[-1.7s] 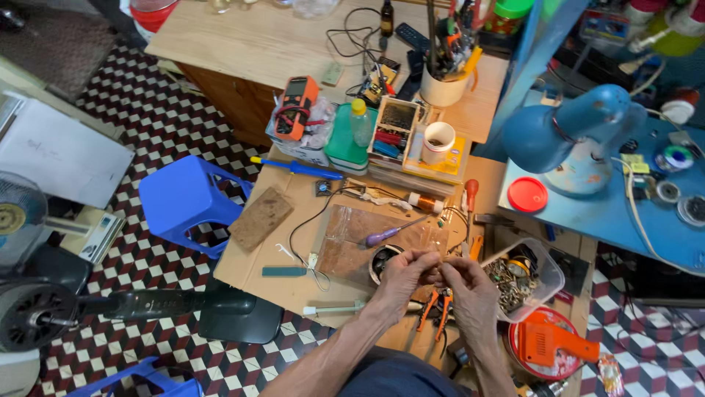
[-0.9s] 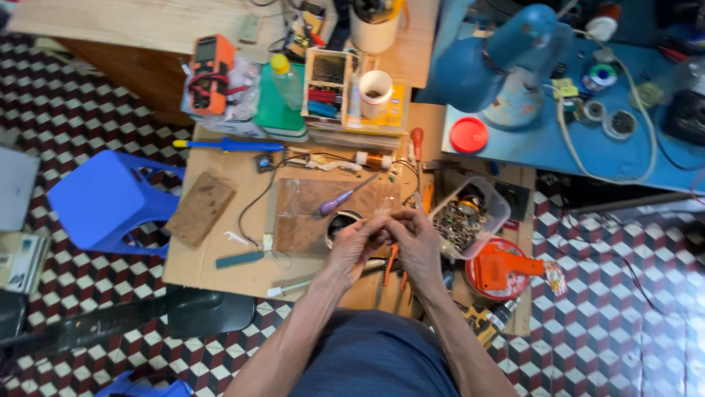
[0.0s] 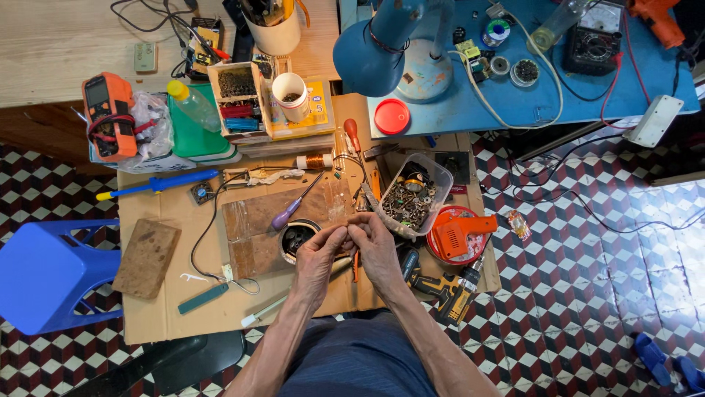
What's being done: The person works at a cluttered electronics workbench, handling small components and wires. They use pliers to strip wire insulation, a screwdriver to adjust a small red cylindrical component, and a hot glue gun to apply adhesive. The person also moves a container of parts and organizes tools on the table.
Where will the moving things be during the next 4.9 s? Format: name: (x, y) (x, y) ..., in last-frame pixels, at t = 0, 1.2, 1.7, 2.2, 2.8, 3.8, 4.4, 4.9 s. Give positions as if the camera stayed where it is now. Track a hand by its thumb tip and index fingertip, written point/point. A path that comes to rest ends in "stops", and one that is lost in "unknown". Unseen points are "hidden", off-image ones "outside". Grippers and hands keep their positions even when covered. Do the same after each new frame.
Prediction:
small crumpled paper scrap: (228, 272) (228, 272) (228, 272) (228, 272) (228, 272) (250, 281) hidden hidden
small crumpled paper scrap: (256, 181) (256, 181) (256, 181) (256, 181) (256, 181) (256, 181) (256, 181) (235, 203)
left hand: (340, 233)/(347, 228) (331, 225)/(348, 222) (341, 239)/(342, 219) (249, 295)/(250, 286) (198, 288)/(194, 275) (242, 286)/(241, 270) (245, 206)/(248, 200) (258, 196)/(257, 190)
right hand: (352, 227)/(349, 222) (382, 216)/(383, 212) (366, 232)/(358, 235) (308, 270)/(302, 274) (268, 291)/(263, 290) (270, 298)/(266, 296) (269, 289)/(263, 288) (286, 270)/(278, 270)

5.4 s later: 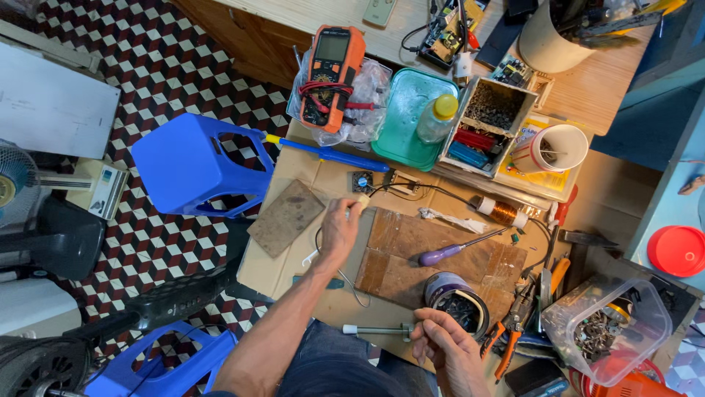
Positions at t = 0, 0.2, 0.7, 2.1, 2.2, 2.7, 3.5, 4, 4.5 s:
purple-handled screwdriver: (457, 248) (457, 248) (457, 248) (484, 251) (476, 250) (412, 271) (409, 268) (406, 262) (406, 257)
long crumpled white tissue: (454, 219) (454, 219) (454, 219) (536, 276) (527, 269) (535, 261) (555, 241) outside (674, 292)
small crumpled paper scrap: (360, 204) (343, 184) (359, 185) stops
tiny green electronic component: (514, 237) (514, 237) (514, 237) (514, 237) (514, 237) (528, 225) (560, 197) hidden hidden
left hand: (359, 204)/(355, 203) (344, 190)/(339, 181) (436, 220)/(434, 216) (486, 255)/(487, 242) (475, 258)/(471, 243) (413, 277)/(414, 264) (409, 272)/(408, 256) (407, 267)/(404, 255) (405, 262)/(401, 250)
right hand: (431, 322)/(418, 314) (411, 317)/(400, 309) (418, 325)/(407, 317) (566, 269)/(556, 264) (553, 256)/(548, 258) (513, 245)/(516, 248) (569, 201)/(555, 198) outside outside

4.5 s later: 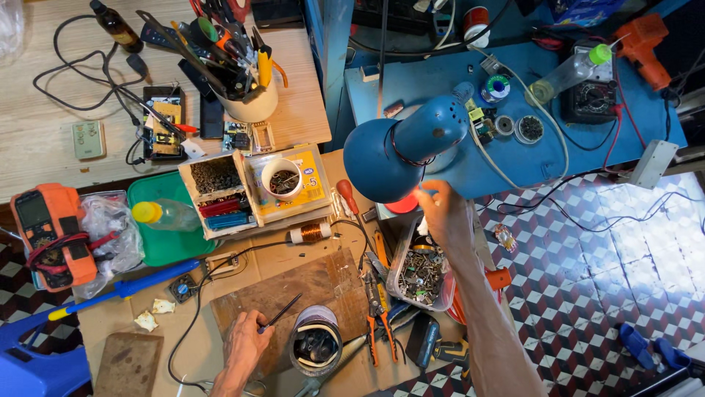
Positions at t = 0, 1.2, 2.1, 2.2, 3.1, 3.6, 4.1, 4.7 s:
purple-handled screwdriver: (268, 325) (267, 321) (264, 320) (262, 320) (272, 318) (280, 316) stops
long crumpled white tissue: (423, 226) (421, 217) (468, 128) stops
left hand: (271, 329)/(262, 321) (270, 322)/(261, 319) (272, 317)/(261, 312) (268, 320)/(257, 316) (308, 285)/(302, 278) (410, 211)/(386, 175) (417, 196)/(392, 161) (415, 198)/(384, 170)
right hand: (417, 194)/(426, 191) (422, 186)/(428, 189) (474, 142)/(480, 127) (440, 172)/(441, 164) (392, 187)/(397, 179) (489, 105)/(493, 95) (475, 121)/(480, 99) (468, 141)/(484, 119)

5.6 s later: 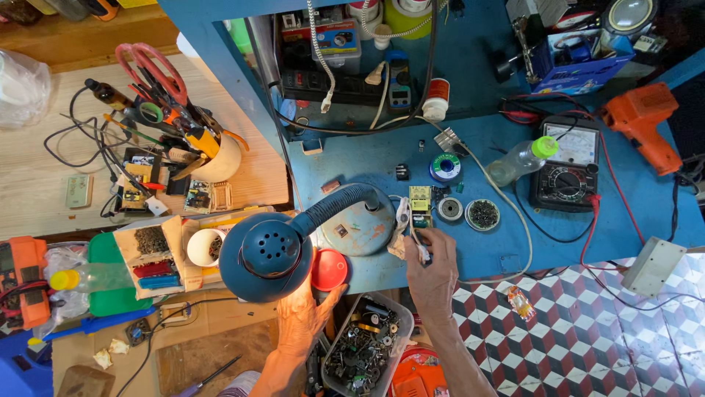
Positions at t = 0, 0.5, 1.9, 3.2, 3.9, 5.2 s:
left hand: (343, 286)/(314, 252) (342, 288)/(314, 251) (338, 287)/(312, 253) (351, 293)/(334, 265) (428, 246)/(431, 218) (424, 249)/(415, 209)
right hand: (409, 241)/(423, 230) (406, 261)/(421, 250) (409, 222)/(425, 220) (435, 214)/(447, 200) (443, 201)/(449, 190) (429, 203)/(435, 196)

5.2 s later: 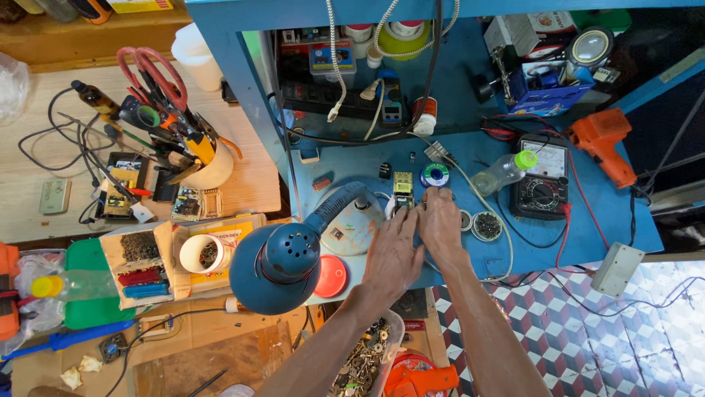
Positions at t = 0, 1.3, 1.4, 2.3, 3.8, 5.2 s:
clear plastic tub of screws and washers: (367, 355) (367, 355) (367, 355) (367, 355) (363, 350) (314, 356)
black battery pack with white label: (365, 322) (365, 322) (365, 322) (365, 322) (378, 278) (364, 290)
left hand: (420, 248)/(412, 210) (377, 245)/(392, 245) (375, 249)/(389, 249) (328, 334)/(341, 330) (333, 376)/(324, 355) (302, 396)/(236, 337)
right hand: (420, 205)/(427, 199) (431, 206)/(432, 199) (428, 200)/(428, 195) (383, 348)/(379, 340) (370, 278)/(385, 262) (366, 352)/(367, 332)

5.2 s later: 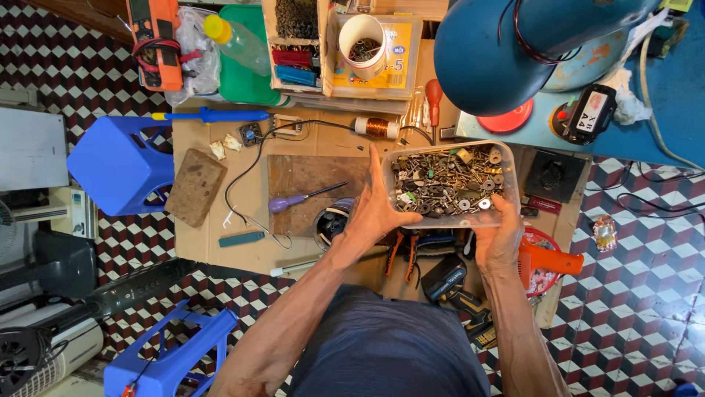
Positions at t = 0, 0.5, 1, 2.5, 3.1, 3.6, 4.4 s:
clear plastic tub of screws and washers: (449, 184) (448, 186) (453, 188) (464, 197) (402, 250) (150, 220) (204, 199)
left hand: (420, 218)/(368, 141) (415, 196)/(389, 140) (390, 180)/(376, 151) (445, 241)/(454, 214) (318, 260)/(334, 216) (163, 248)/(167, 228) (196, 224)/(208, 220)
right hand: (499, 200)/(500, 183) (494, 203)/(499, 180) (497, 209)/(492, 192) (512, 222)/(502, 200) (464, 239)/(458, 197) (190, 201)/(198, 183) (403, 301)/(406, 292)

